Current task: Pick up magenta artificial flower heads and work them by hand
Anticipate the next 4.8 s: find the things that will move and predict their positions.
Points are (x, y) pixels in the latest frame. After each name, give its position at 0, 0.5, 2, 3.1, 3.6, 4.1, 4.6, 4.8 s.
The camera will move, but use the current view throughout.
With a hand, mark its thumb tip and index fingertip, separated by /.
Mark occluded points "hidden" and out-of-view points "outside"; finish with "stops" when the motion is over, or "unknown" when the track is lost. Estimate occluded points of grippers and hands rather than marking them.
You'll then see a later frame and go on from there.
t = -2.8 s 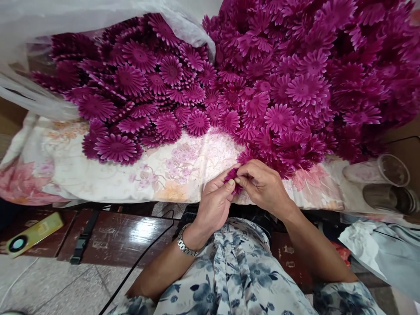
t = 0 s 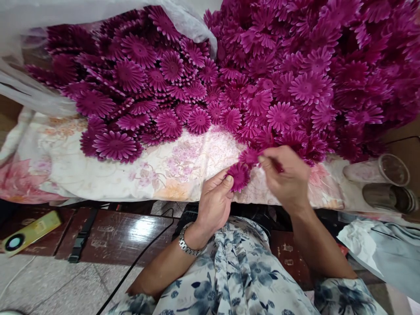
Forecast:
magenta artificial flower head stack: (238, 176) (237, 169) (242, 161) (243, 163) (246, 164) (247, 164) (242, 166) (239, 166)
left hand: (239, 174)/(241, 168) (240, 167)/(244, 163) (246, 158)/(249, 153) (241, 161)/(243, 156) (241, 161)/(242, 155) (242, 161)/(243, 156) (238, 163)/(239, 156) (234, 163)/(236, 156)
right hand: (265, 156)/(263, 158) (240, 173)/(244, 175) (250, 158)/(246, 162) (283, 150)/(284, 147) (358, 162)/(383, 148) (357, 164)/(378, 146) (299, 164)/(303, 148) (266, 170)/(255, 164)

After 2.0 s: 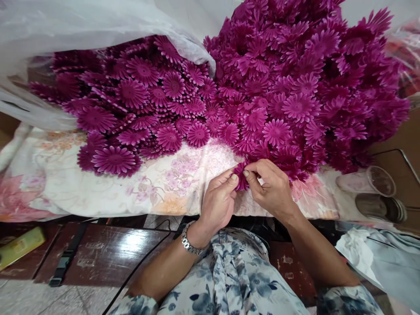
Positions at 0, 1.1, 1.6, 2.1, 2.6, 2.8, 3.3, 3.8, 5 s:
magenta artificial flower head stack: (241, 176) (242, 178) (244, 179) (245, 179) (241, 181) (238, 180) (230, 180) (227, 180) (234, 183)
left hand: (245, 174)/(247, 169) (240, 176)/(241, 172) (240, 177)/(241, 170) (241, 177)/(241, 171) (237, 178)/(238, 171) (233, 178)/(235, 171) (233, 182)/(235, 173) (227, 181)/(227, 176) (241, 183)/(239, 177)
right hand: (249, 173)/(244, 177) (279, 166)/(280, 163) (348, 174)/(369, 161) (347, 176)/(365, 160) (294, 179)/(297, 164) (264, 184)/(254, 179) (235, 180)/(235, 181) (292, 152)/(292, 140) (240, 181)/(239, 186)

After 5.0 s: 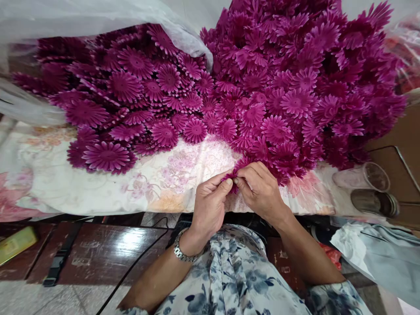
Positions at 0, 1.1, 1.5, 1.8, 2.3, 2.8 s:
left hand: (239, 178)/(237, 173) (236, 181)/(232, 167) (232, 179)/(230, 167) stops
right hand: (238, 177)/(237, 182) (237, 180)/(237, 182) (296, 129)/(297, 121) (239, 175)/(243, 172) (243, 177)/(240, 182) (260, 157)/(266, 145)

